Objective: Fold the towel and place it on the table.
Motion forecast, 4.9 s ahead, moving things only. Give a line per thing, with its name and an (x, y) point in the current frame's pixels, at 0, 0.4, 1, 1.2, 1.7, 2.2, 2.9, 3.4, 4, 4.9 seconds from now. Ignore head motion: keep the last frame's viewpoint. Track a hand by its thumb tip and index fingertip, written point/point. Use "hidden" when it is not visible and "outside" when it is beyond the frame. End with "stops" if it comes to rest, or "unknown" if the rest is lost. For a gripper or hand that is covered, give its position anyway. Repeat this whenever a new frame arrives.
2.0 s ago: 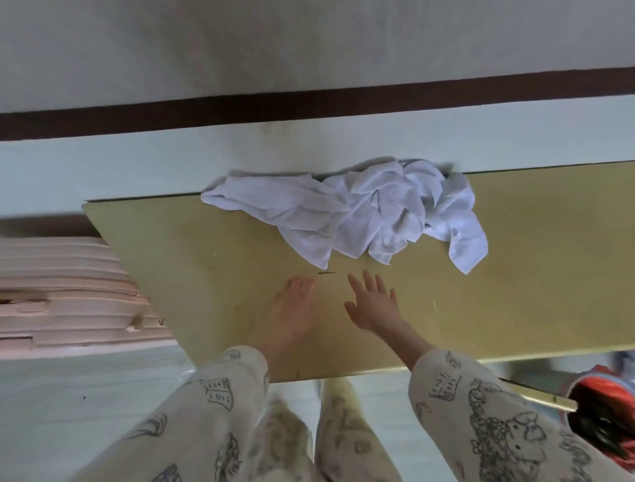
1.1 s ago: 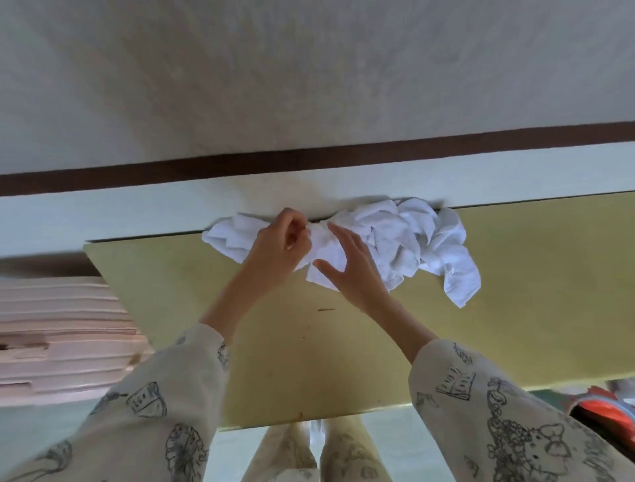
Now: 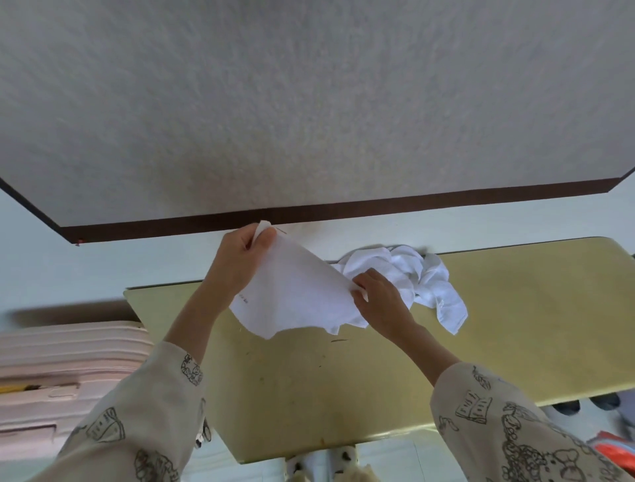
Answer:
small white towel with tag: (293, 288) (310, 291) (330, 383) (330, 380) stops
left hand: (270, 226)/(281, 238) (250, 257)/(253, 256) (272, 376)/(273, 388) (276, 356)/(281, 360) (278, 355)/(276, 357) (277, 354)/(274, 356) (273, 355)/(270, 349) (315, 377)/(308, 354) (315, 375)/(308, 352) (320, 374)/(317, 349)
right hand: (357, 285)/(354, 289) (379, 280)/(377, 280) (383, 369)/(381, 369) (375, 351)/(374, 352) (374, 342)/(375, 350) (371, 341)/(376, 348) (383, 346)/(384, 342) (342, 373)/(345, 349) (377, 343)/(379, 345) (355, 349)/(357, 335)

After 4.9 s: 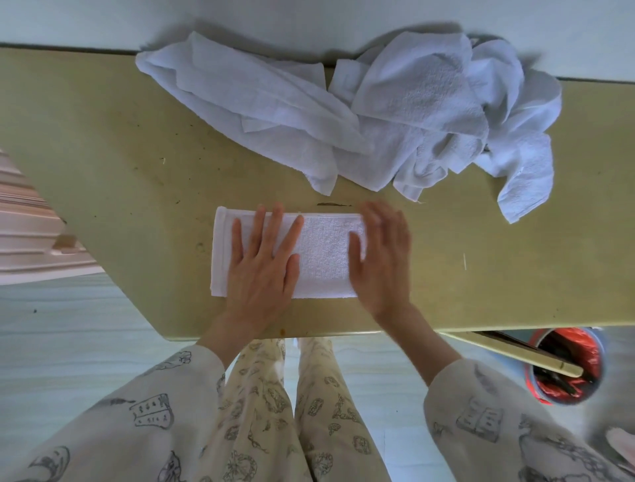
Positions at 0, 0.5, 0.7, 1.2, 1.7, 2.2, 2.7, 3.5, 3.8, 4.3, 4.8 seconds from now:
small white towel with tag: (308, 254) (308, 254) (308, 254) (303, 254) (302, 254) (357, 259) (346, 248) (352, 253) (353, 260) (350, 275) (349, 273)
left hand: (292, 251)/(293, 215) (240, 251)/(230, 215) (205, 245)/(189, 228) (245, 244)/(213, 246) (229, 224)/(223, 236) (342, 213)/(335, 220) (374, 245)/(378, 232) (340, 272)/(339, 236) (339, 274)/(327, 255) (334, 235)/(346, 223) (357, 219)/(353, 218)
right hand: (354, 228)/(363, 205) (331, 254)/(348, 219) (331, 254)/(349, 218) (331, 253)/(349, 217) (330, 254)/(349, 218) (400, 241)/(386, 235) (390, 239)/(381, 254) (389, 238)/(389, 243) (392, 246)/(388, 235) (391, 265)/(397, 260) (397, 259)/(400, 259)

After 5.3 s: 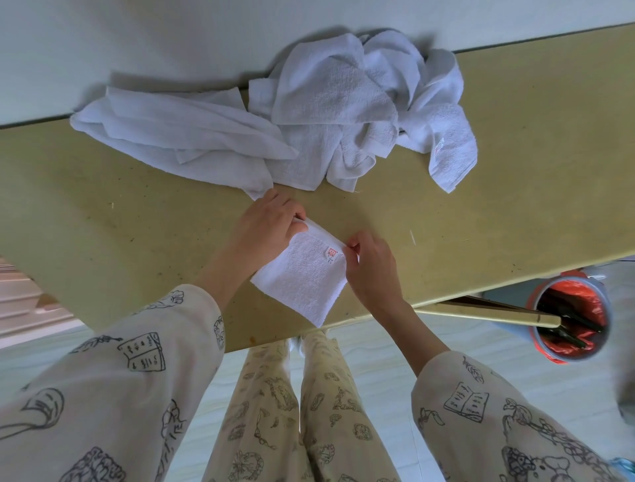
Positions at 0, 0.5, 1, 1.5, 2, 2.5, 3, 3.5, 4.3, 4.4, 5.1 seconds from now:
small white towel with tag: (303, 270) (303, 277) (312, 274) (315, 309) (315, 288) (314, 286) (312, 287) (318, 286) (309, 281) (309, 281) (304, 294)
left hand: (303, 220)/(296, 218) (293, 240)/(291, 230) (301, 243)/(299, 244) (291, 317)/(284, 322) (290, 250)/(282, 247) (286, 244)/(275, 245) (271, 258)/(266, 245) (311, 283)/(313, 253) (297, 288)/(282, 248) (298, 287)/(281, 249) (221, 306)/(216, 280)
right hand: (350, 248)/(350, 249) (351, 261)/(352, 256) (358, 253)/(354, 254) (355, 315)/(355, 310) (345, 251)/(347, 250) (343, 243)/(348, 244) (341, 242)/(345, 238) (339, 238)/(344, 241) (322, 282)/(333, 248) (322, 282)/(333, 248) (290, 266)/(303, 243)

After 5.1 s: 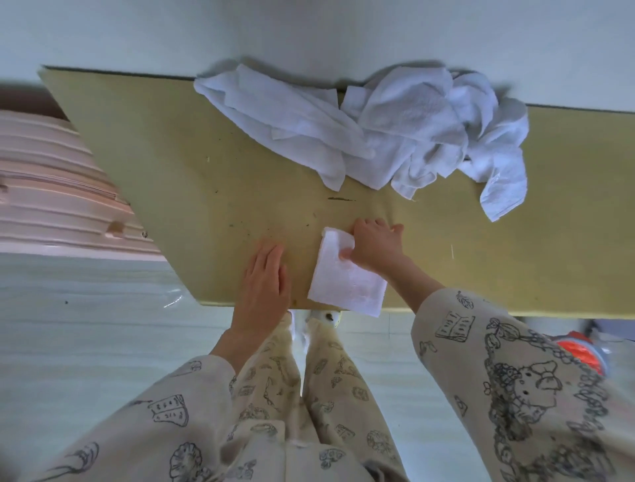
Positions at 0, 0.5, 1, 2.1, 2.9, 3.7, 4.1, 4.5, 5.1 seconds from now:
small white towel with tag: (347, 275) (341, 295) outside hidden hidden outside outside outside outside
left hand: (282, 264)/(280, 242) (218, 333)/(220, 310) outside unknown
right hand: (341, 248)/(355, 232) (327, 268)/(343, 270) outside unknown

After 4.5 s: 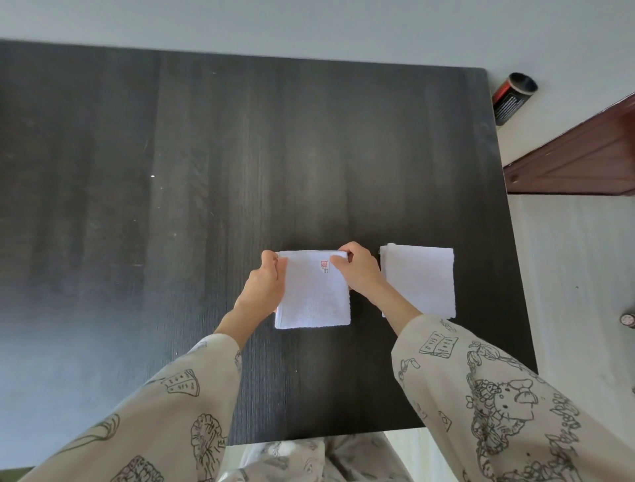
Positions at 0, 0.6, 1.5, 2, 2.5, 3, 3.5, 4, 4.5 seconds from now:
small white towel with tag: (313, 289) (332, 307) hidden hidden hidden hidden hidden hidden hidden
left hand: (280, 257)/(279, 266) (339, 256)/(335, 238) outside outside outside outside outside outside outside
right hand: (335, 254)/(338, 251) (418, 266)/(415, 258) outside outside outside outside outside outside outside

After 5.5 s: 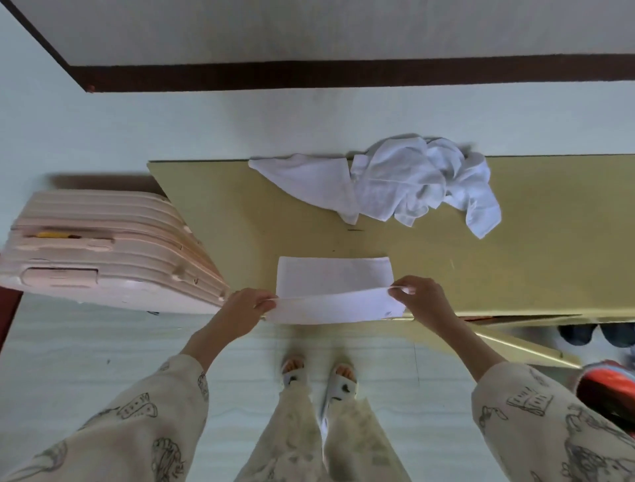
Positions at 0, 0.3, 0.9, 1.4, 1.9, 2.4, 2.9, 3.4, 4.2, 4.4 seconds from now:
small white towel with tag: (332, 293) (333, 291) (335, 287) (335, 286) (334, 287) (331, 276) (333, 274) (335, 274) (342, 265) (363, 264)
left hand: (273, 300)/(277, 297) (279, 271)/(278, 271) (283, 254)/(279, 261) (289, 252)/(280, 260) (326, 287)/(325, 269) (314, 266)/(308, 246) (278, 258)/(264, 244) (291, 268)/(277, 268) (305, 236)/(305, 244) (342, 232)/(340, 238)
right hand: (391, 291)/(389, 290) (384, 272)/(379, 273) (387, 261)/(386, 275) (386, 257)/(391, 267) (342, 282)/(351, 267) (343, 272)/(352, 249) (342, 270)/(351, 247) (318, 280)/(323, 255) (347, 257)/(343, 238) (397, 260)/(389, 251)

